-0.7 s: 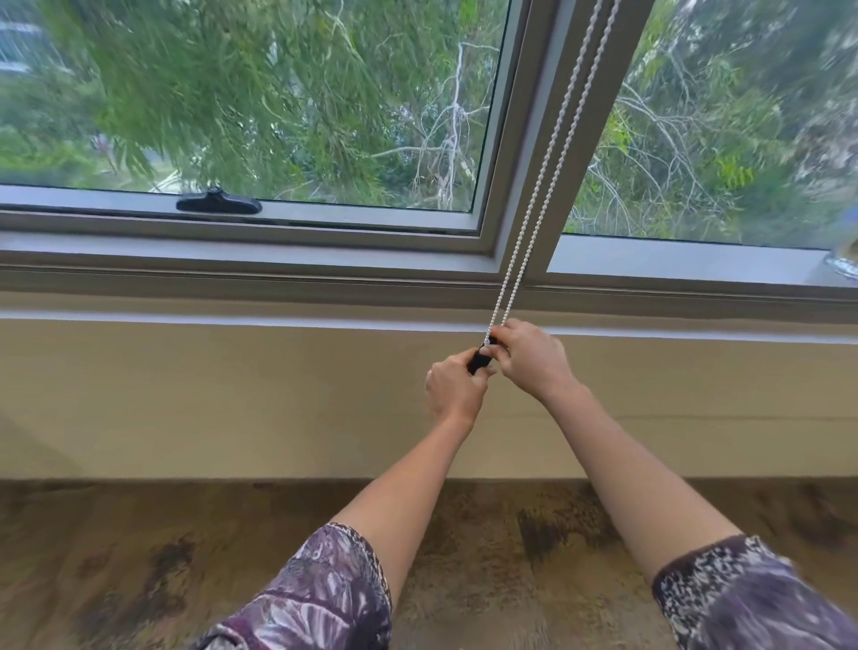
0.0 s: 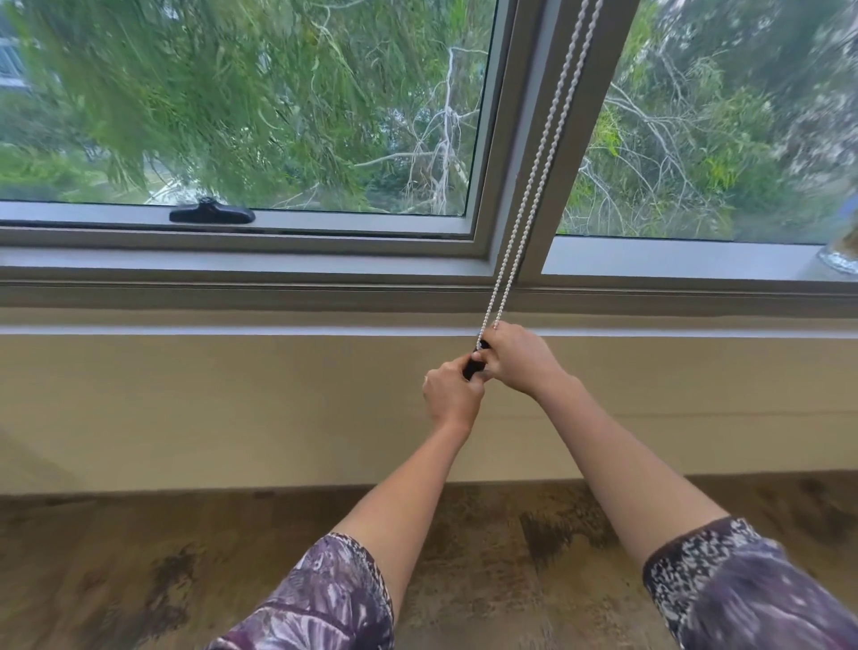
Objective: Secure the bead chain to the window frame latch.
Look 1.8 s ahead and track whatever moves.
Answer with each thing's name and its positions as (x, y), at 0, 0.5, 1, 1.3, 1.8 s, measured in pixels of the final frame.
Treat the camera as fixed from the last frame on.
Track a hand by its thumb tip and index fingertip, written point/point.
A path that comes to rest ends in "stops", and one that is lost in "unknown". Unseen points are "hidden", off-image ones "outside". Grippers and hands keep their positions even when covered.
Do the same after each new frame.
white bead chain with black weight: (530, 198) (533, 177) (535, 167) (536, 171) (551, 147)
left hand: (482, 369)/(480, 359) (494, 364)/(479, 358) (491, 364)/(474, 361) (492, 364)/(474, 359) (468, 326)/(474, 301)
right hand: (481, 352)/(489, 352) (480, 295)/(478, 300) (491, 304)/(480, 319) (497, 303)/(486, 320) (492, 307)/(485, 311)

